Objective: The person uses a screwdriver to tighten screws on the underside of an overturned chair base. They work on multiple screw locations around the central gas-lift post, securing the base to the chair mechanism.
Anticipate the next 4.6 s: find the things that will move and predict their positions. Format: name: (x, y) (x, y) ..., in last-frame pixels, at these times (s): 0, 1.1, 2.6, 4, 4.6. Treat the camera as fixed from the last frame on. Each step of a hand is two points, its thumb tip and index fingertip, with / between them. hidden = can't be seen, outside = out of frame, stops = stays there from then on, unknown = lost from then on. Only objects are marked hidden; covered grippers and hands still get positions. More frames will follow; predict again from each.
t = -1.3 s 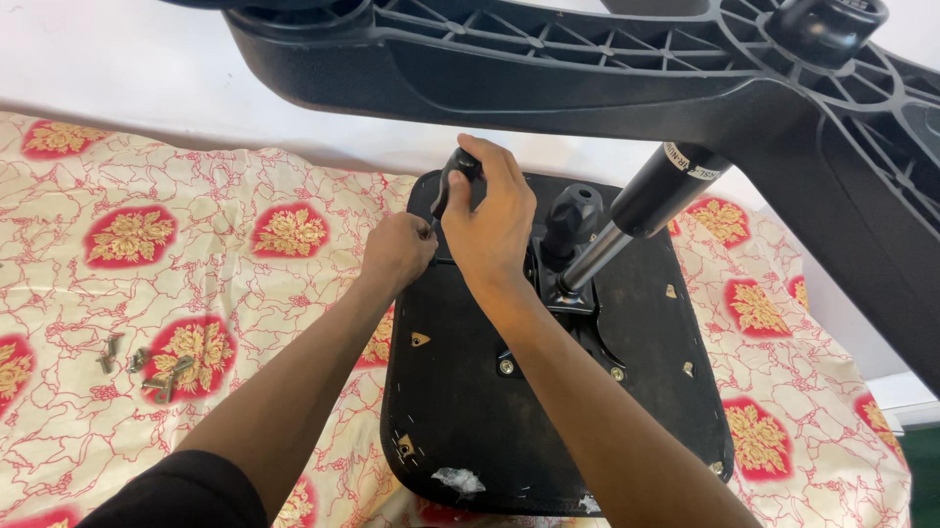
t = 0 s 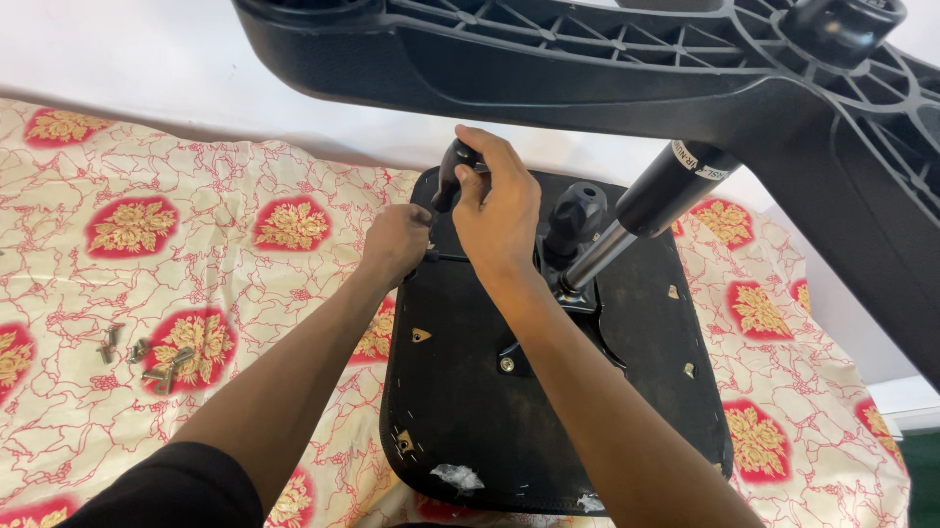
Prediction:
black-handled screwdriver: (448, 182) (450, 183) (446, 178) (530, 234) (532, 241)
left hand: (423, 227)/(429, 221) (422, 230)/(429, 226) (410, 226)/(407, 237) (427, 239)/(416, 227) (438, 237)/(423, 227)
right hand: (457, 167)/(462, 127) (447, 166)/(456, 140) (438, 156)/(447, 123) (560, 230)/(572, 210) (558, 234)/(568, 218)

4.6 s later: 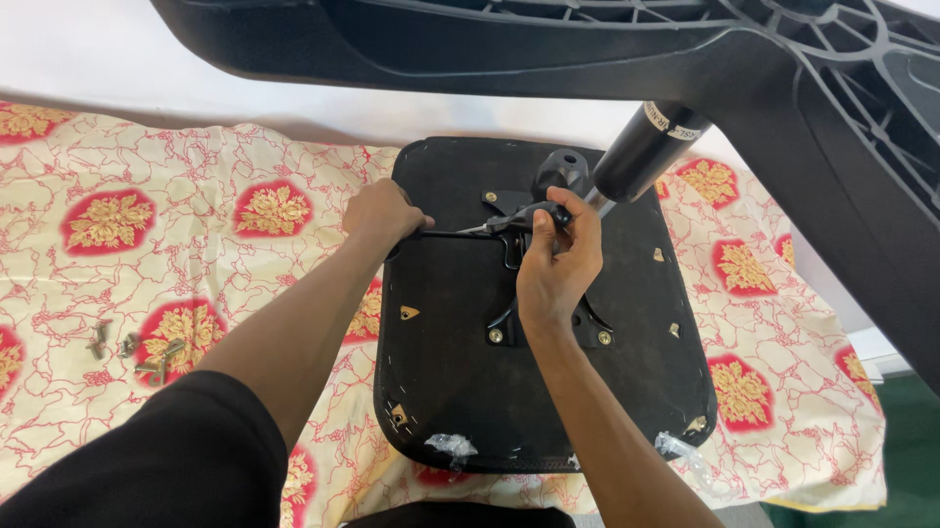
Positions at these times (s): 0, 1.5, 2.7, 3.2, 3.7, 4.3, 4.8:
left hand: (420, 220)/(404, 211) (404, 218)/(399, 211) (416, 219)/(401, 204) (326, 206)/(312, 206) (292, 308)/(287, 291) (285, 365)/(288, 342) (303, 354)/(316, 327)
right hand: (540, 213)/(550, 196) (544, 211)/(555, 194) (553, 210)/(565, 192) (553, 208)/(570, 186) (551, 209)/(570, 182) (552, 206)/(571, 181) (559, 206)/(579, 184)

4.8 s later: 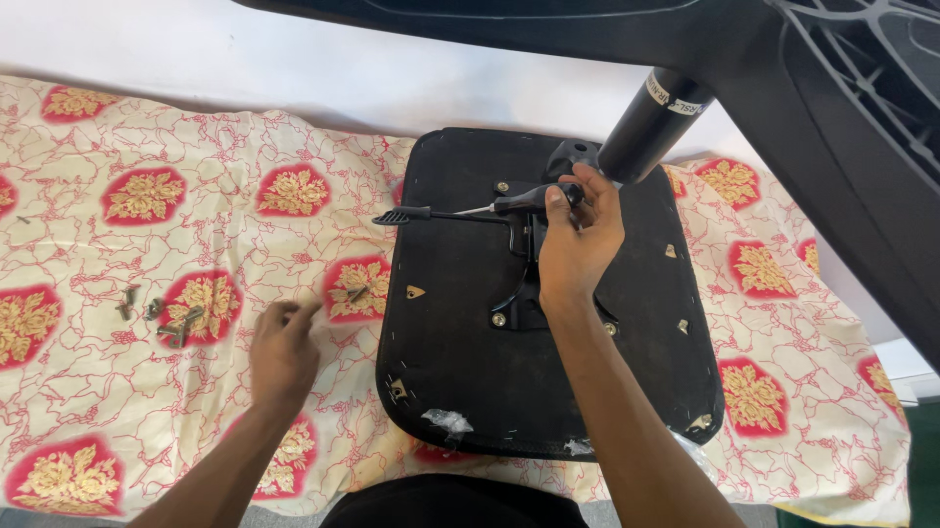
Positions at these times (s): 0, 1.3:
black-handled screwdriver: (520, 201) (547, 253)
left hand: (305, 330)/(318, 305) (520, 301)/(495, 284)
right hand: (553, 192)/(573, 169) (572, 232)/(596, 194)

